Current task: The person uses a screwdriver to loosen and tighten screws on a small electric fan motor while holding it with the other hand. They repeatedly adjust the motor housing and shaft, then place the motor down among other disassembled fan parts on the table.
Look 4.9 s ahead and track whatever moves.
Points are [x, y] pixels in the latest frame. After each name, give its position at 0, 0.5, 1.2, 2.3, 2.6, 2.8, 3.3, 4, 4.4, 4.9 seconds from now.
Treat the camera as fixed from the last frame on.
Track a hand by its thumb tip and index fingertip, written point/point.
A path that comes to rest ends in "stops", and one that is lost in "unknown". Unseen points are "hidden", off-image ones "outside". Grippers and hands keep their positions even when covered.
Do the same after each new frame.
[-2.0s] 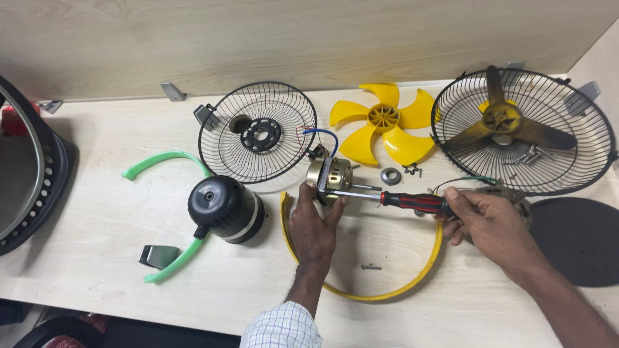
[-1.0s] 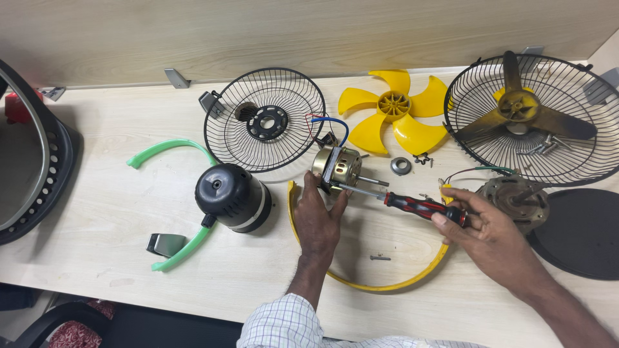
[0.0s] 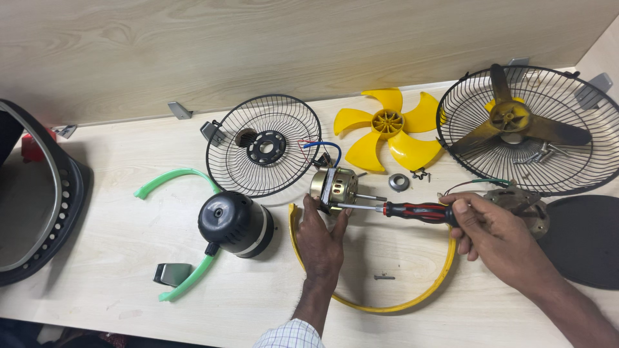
right hand: [453, 209]/[441, 207] [450, 218]/[454, 214] [448, 231]/[450, 204] [449, 215]/[452, 212] [448, 208]/[448, 204] [445, 215]/[445, 206] [448, 208]/[449, 212] [446, 211]/[447, 209] [448, 212]/[441, 211] [448, 222]/[442, 209]

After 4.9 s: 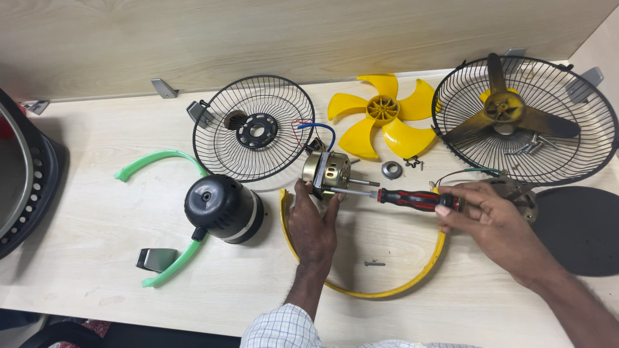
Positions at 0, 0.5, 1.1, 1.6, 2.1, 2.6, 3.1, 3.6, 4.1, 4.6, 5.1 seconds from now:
right hand: [441, 208]/[435, 195] [445, 202]/[437, 199] [443, 192]/[438, 204] [448, 197]/[443, 217] [441, 208]/[440, 195] [444, 195]/[435, 204] [445, 201]/[444, 207] [446, 206]/[441, 190] [445, 191]/[440, 192] [438, 206]/[436, 191] [441, 193]/[432, 193]

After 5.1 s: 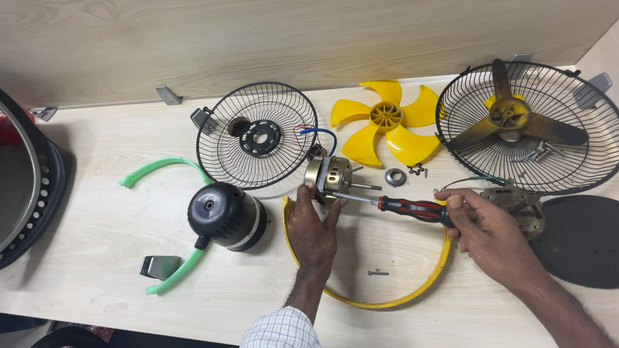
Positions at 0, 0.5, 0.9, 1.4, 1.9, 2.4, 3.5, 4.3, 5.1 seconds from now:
brass fan motor with blue wire: [329, 176] [329, 176] [328, 177] [329, 177] [327, 178] [326, 177] [326, 177] [326, 177] [312, 187]
left hand: [344, 201]/[316, 191] [344, 202]/[316, 192] [342, 203]/[315, 192] [344, 204]/[314, 192] [343, 202]/[314, 192] [343, 202]/[315, 192] [340, 202]/[304, 190] [341, 204]/[312, 193] [326, 215]/[297, 201]
right hand: [445, 201]/[436, 201] [445, 196]/[445, 213] [441, 213]/[440, 199] [440, 197]/[438, 205] [437, 210]/[441, 196] [444, 196]/[442, 202] [433, 225]/[436, 206] [436, 213]/[433, 199] [434, 213]/[429, 215]

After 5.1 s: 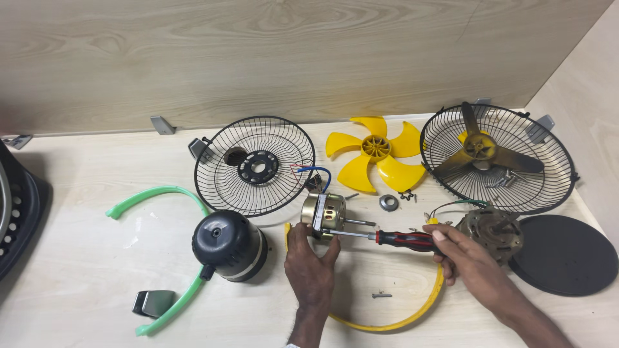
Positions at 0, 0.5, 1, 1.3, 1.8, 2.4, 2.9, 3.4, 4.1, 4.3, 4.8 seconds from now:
right hand: [437, 235]/[429, 238] [440, 230]/[436, 244] [442, 224]/[436, 224] [441, 233]/[437, 223] [439, 231]/[437, 221] [438, 218]/[434, 236] [432, 233]/[431, 226] [436, 228]/[432, 233] [414, 263]/[413, 238] [417, 252]/[410, 241] [399, 256]/[399, 238]

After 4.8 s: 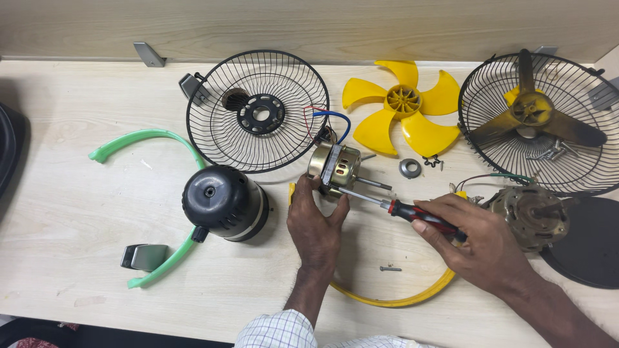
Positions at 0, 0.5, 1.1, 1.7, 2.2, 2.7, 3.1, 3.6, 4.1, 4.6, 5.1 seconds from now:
red and black screwdriver: [400, 211] [397, 215] [395, 216] [398, 216] [395, 220] [385, 230] [386, 230] [400, 213] stops
left hand: [346, 199]/[319, 182] [346, 198]/[318, 179] [344, 198]/[310, 172] [326, 182]/[303, 162] [315, 168]/[318, 160] [315, 171]/[315, 161] [312, 167]/[310, 159] [320, 169]/[315, 164] stops
right hand: [416, 229]/[417, 207] [407, 227]/[410, 223] [402, 219]/[394, 214] [404, 233]/[401, 217] [396, 236]/[395, 208] [388, 239]/[381, 220] [395, 236]/[390, 234] [404, 226]/[402, 204] [402, 221]/[393, 210] [400, 232]/[399, 206] [407, 232]/[399, 217]

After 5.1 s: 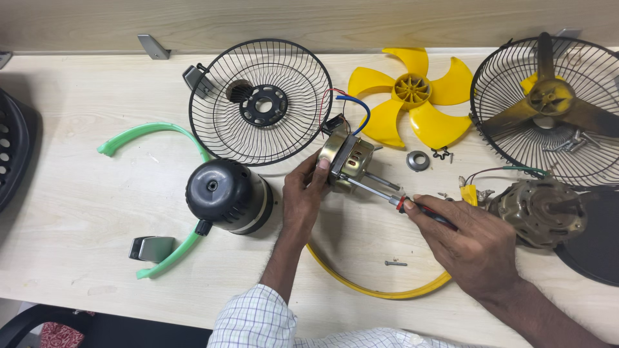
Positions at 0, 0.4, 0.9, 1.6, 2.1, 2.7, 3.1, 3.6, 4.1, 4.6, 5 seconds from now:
red and black screwdriver: [406, 206] [402, 212] [402, 215] [409, 204] [405, 207] [404, 211] [403, 207] [403, 210] [406, 220] [451, 208] [423, 203]
brass fan motor with blue wire: [346, 158] [345, 158] [345, 158] [346, 157] [345, 157] [345, 158] [344, 157] [344, 157] [342, 157] [354, 153] [331, 165]
left hand: [327, 158]/[323, 154] [325, 159]/[321, 156] [324, 159]/[321, 155] [327, 159]/[321, 154] [323, 159]/[319, 155] [321, 160]/[319, 155] [322, 159]/[319, 157] [321, 161]/[319, 157] [318, 162]/[316, 156] [385, 177]/[338, 127] [338, 165]/[305, 143]
right hand: [418, 224]/[410, 208] [402, 229]/[403, 207] [415, 213]/[403, 218] [416, 221]/[411, 195] [417, 200]/[405, 207] [419, 205]/[407, 218] [403, 221]/[405, 199] [417, 200]/[411, 217] [430, 214]/[403, 236] [444, 217]/[450, 215] [414, 220]/[426, 204]

